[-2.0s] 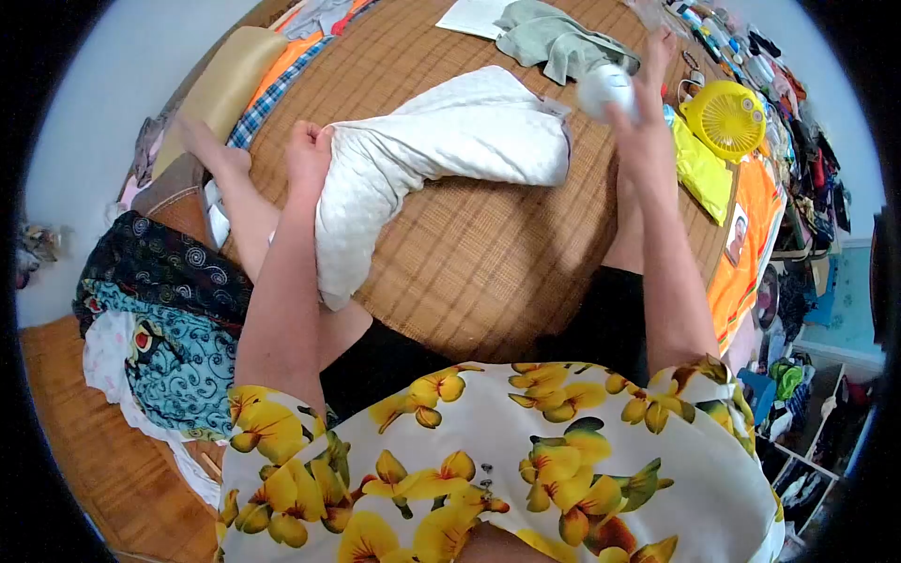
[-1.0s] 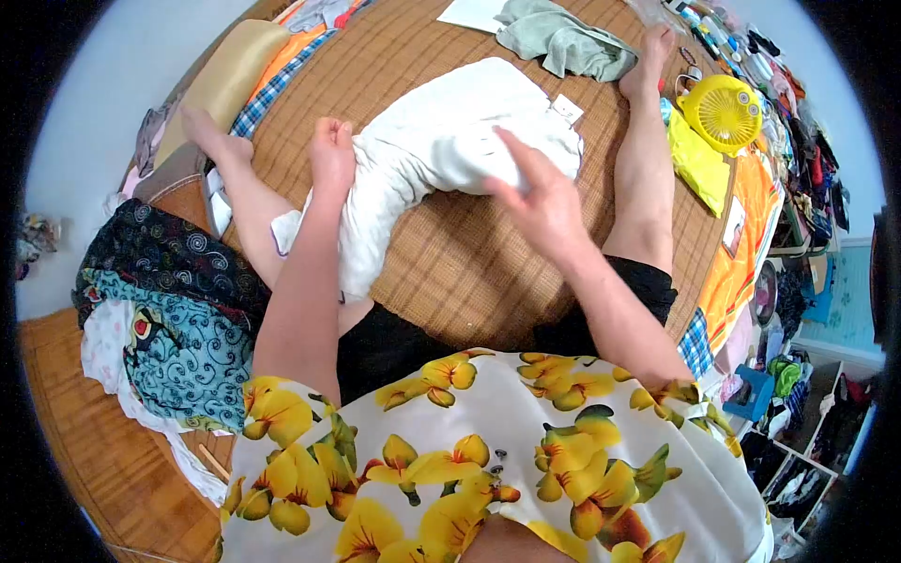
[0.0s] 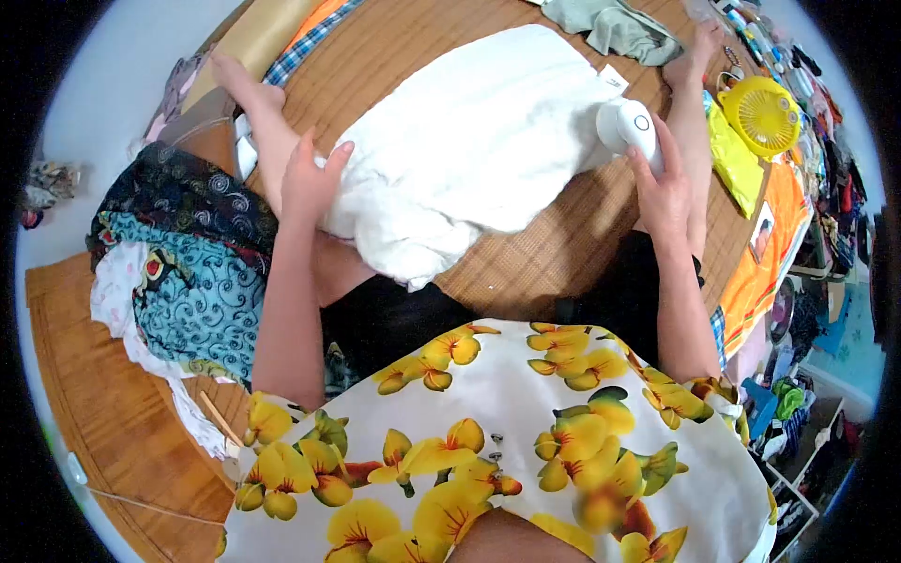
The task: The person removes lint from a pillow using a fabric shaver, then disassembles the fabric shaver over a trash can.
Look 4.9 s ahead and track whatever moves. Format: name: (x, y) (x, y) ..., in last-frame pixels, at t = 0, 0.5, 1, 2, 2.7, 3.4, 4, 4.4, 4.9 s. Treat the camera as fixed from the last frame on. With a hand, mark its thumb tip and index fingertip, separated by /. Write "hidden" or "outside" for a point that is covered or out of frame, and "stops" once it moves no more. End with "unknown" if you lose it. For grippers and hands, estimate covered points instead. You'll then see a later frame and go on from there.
white quilted pillow: (462, 148) (471, 150) (473, 156) (434, 48) (465, 168) (460, 146) stops
white fabric shaver: (632, 132) (589, 58) (558, 24) (733, 136) (711, 125) (488, 118) (646, 132) (646, 130) (669, 138)
left hand: (346, 144)/(312, 134) (393, 127)/(372, 127) (391, 113)/(379, 123) outside (513, 277)/(535, 229) (451, 218)/(443, 181) (504, 109)/(507, 91) (486, 74)/(483, 75) (743, 56)/outside
right hand: (631, 149)/(651, 117) (586, 74)/(607, 46) (551, 36)/(571, 13) (729, 147)/(742, 142) (706, 144)/(723, 135) (500, 144)/(509, 96) (646, 147)/(663, 121) (645, 146)/(667, 118) (663, 146)/(690, 123)

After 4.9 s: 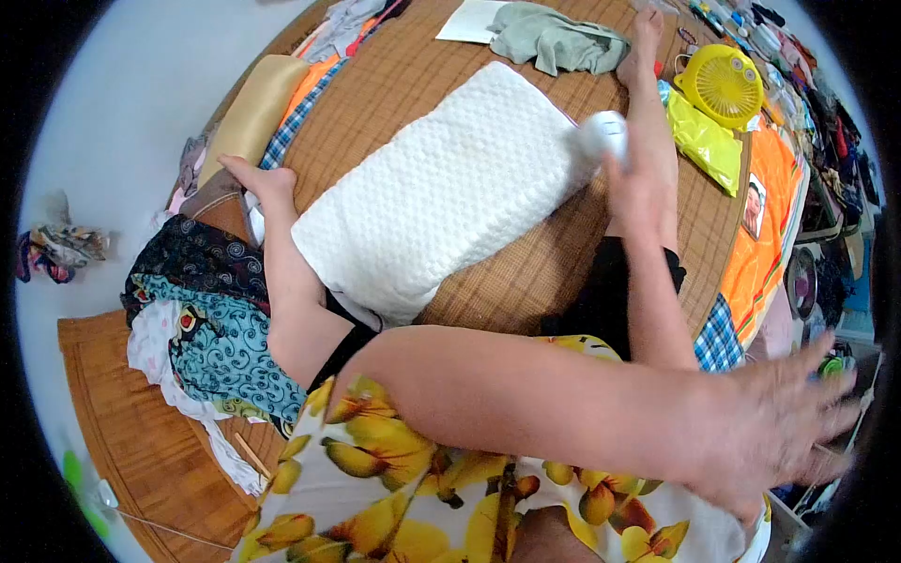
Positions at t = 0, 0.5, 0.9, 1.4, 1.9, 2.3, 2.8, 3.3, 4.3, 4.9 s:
white fabric shaver: (605, 139) (589, 126) (572, 119) (595, 121) (515, 172) (588, 130) (462, 123) (388, 114) (295, 236) (296, 176)
left hand: (559, 37)/outside (335, 214)/(294, 200) (435, 91)/(422, 80) (509, 73)/(501, 70) outside/(447, 2) (621, 199)/(607, 154) (318, 235)/(306, 239) (298, 243)/(310, 238) (289, 258)/(306, 242) (294, 261)/(308, 245)
right hand: (601, 148)/(624, 118) (588, 135)/(604, 110) (569, 135)/(586, 103) (597, 146)/(609, 105) (522, 201)/(526, 153) (587, 148)/(601, 118) (462, 140)/(475, 100) (381, 128)/(399, 92) (303, 247)/(294, 212) (298, 190)/(298, 154)

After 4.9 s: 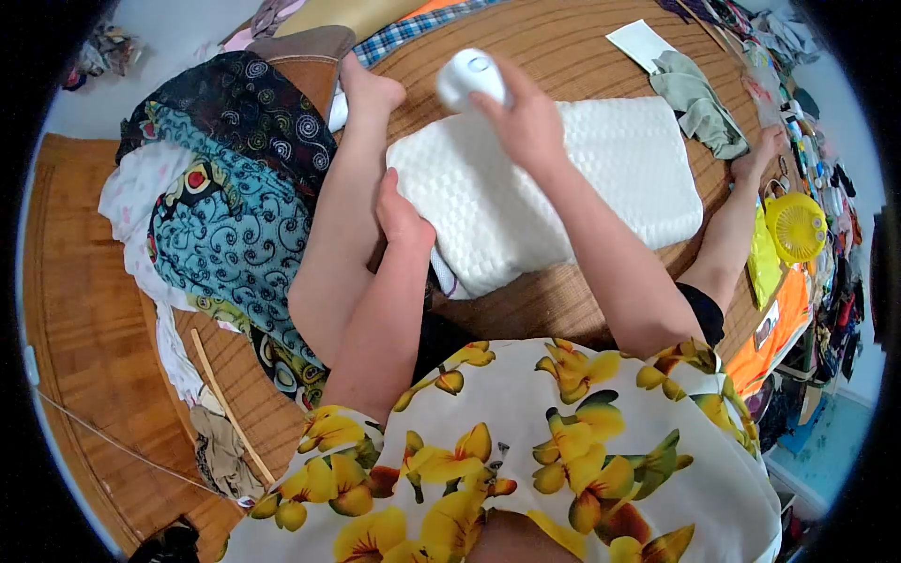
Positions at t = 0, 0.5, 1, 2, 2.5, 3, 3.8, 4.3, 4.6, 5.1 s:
white quilted pillow: (542, 186) (542, 186) (542, 186) (542, 186) (542, 186) (542, 186) (542, 186) (550, 185) (554, 216) (565, 217)
white fabric shaver: (476, 82) (466, 171) (593, 242) (574, 235) (469, 222) (522, 223) (629, 212) (582, 191) (708, 152) (661, 142)
left hand: (389, 168)/(407, 157) (394, 159)/(413, 144) (445, 217)/(430, 215) (402, 224)/(410, 219) (393, 240)/(401, 237) (390, 237)/(397, 233) (554, 271)/(555, 250) (548, 293)/(547, 291) (567, 350)/(566, 341) (489, 182)/(477, 152)
right hand: (473, 97)/(491, 60) (483, 184)/(493, 137) (591, 269)/(608, 223) (576, 262)/(591, 216) (479, 240)/(483, 183) (528, 252)/(535, 201) (632, 238)/(644, 197) (586, 215)/(595, 169) (700, 162)/(720, 146) (647, 156)/(670, 132)

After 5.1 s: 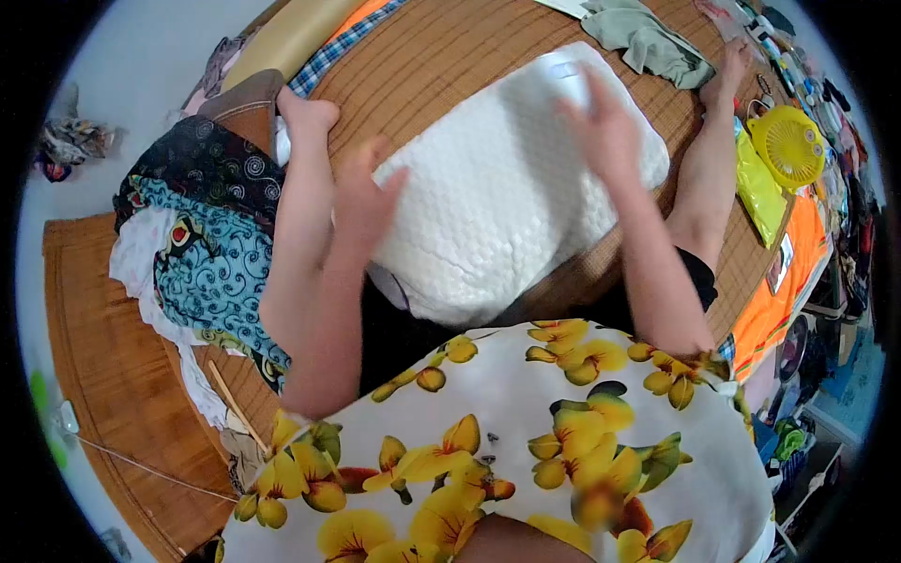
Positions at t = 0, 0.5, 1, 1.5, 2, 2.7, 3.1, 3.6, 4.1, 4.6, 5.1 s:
white quilted pillow: (500, 190) (500, 190) (500, 190) (497, 182) (495, 185) (497, 186) (496, 180) (476, 165) (483, 143) stops
white fabric shaver: (570, 82) (502, 82) (474, 124) (405, 176) (389, 193) (383, 192) (446, 199) (614, 144) (619, 150) (652, 173) (691, 214)
left hand: (398, 177)/(382, 152) (336, 152)/(300, 127) (334, 104)/(299, 85) (352, 220)/(356, 215) (329, 198)/(360, 179) (335, 198)/(367, 176) (327, 195)/(357, 176) (282, 157)/(303, 144) (372, 143)/(366, 130) (483, 205)/(484, 192) (571, 241)/(574, 225)
right hand: (556, 101)/(581, 68) (502, 101)/(522, 66) (478, 148)/(493, 98) (416, 199)/(421, 148) (403, 217)/(399, 161) (391, 216)/(393, 160) (453, 227)/(457, 169) (621, 163)/(638, 129) (624, 168)/(644, 134) (683, 182)/(655, 170) (717, 228)/(689, 218)

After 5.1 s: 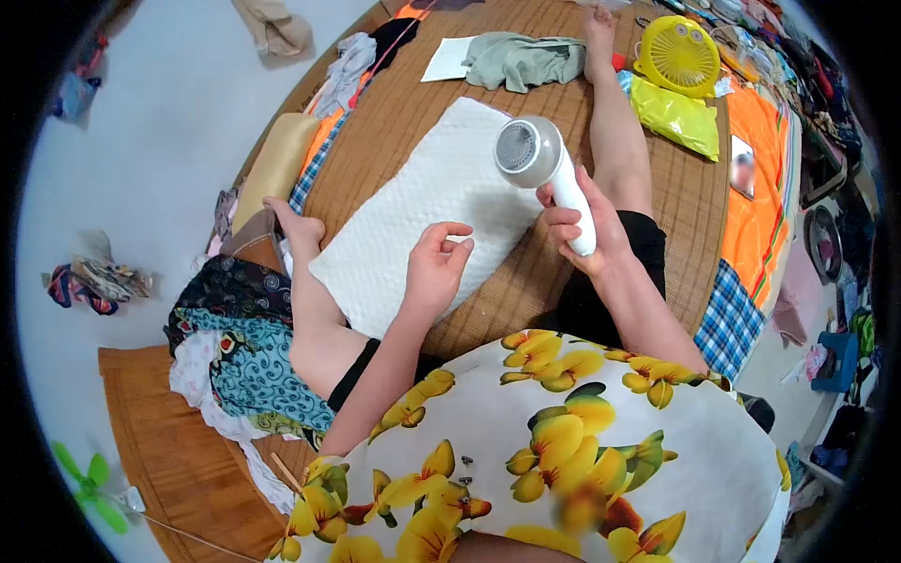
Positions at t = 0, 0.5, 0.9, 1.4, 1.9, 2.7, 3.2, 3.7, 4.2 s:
white fabric shaver: (546, 172) (651, 158) (697, 174) (708, 210) (676, 221) (619, 174) (722, 251) (769, 319) (746, 324)
left hand: (468, 245)/(467, 233) (568, 215)/(567, 204) (614, 223)/(612, 209) (614, 226)/(608, 214) (681, 237)/(679, 199) (645, 198)/(650, 137) (737, 272)/(743, 232) (775, 329)/(779, 303) (747, 330)/(753, 303)
right hand: (579, 167)/(546, 175) (673, 162)/(646, 154) (717, 185)/(700, 174) (717, 217)/(700, 212) (678, 232)/(661, 232) (827, 335)/(795, 324) (757, 464)/(754, 449) (722, 457)/(711, 452) (721, 440)/(716, 435)

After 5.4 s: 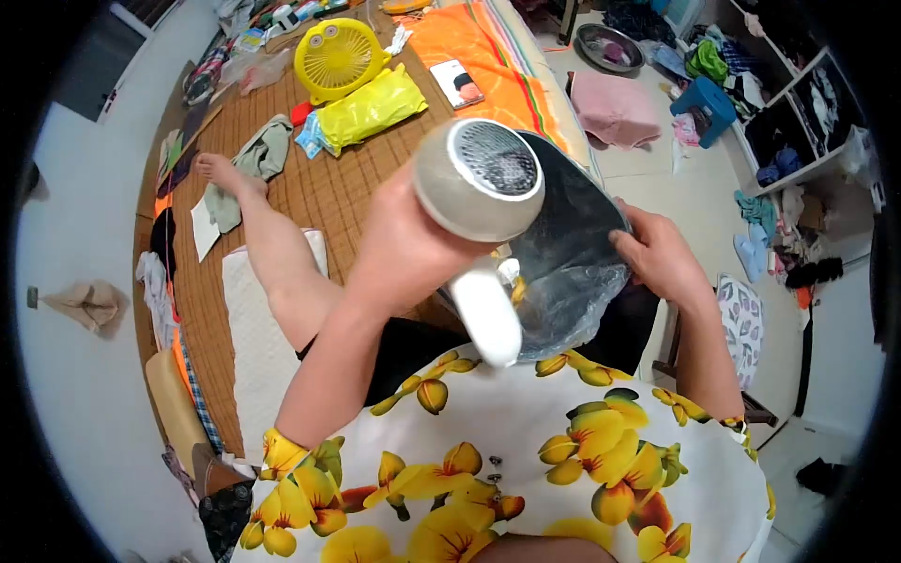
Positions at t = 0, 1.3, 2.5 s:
white fabric shaver: (479, 225) (477, 278) (479, 281)
dark trash can with plastic liner: (546, 253) (488, 258) (488, 258)
left hand: (507, 237)/(483, 154) (495, 271)/(480, 243) (500, 282)/(492, 254)
right hand: (615, 239)/(611, 227) (452, 244)/(460, 200) (458, 249)/(456, 217)

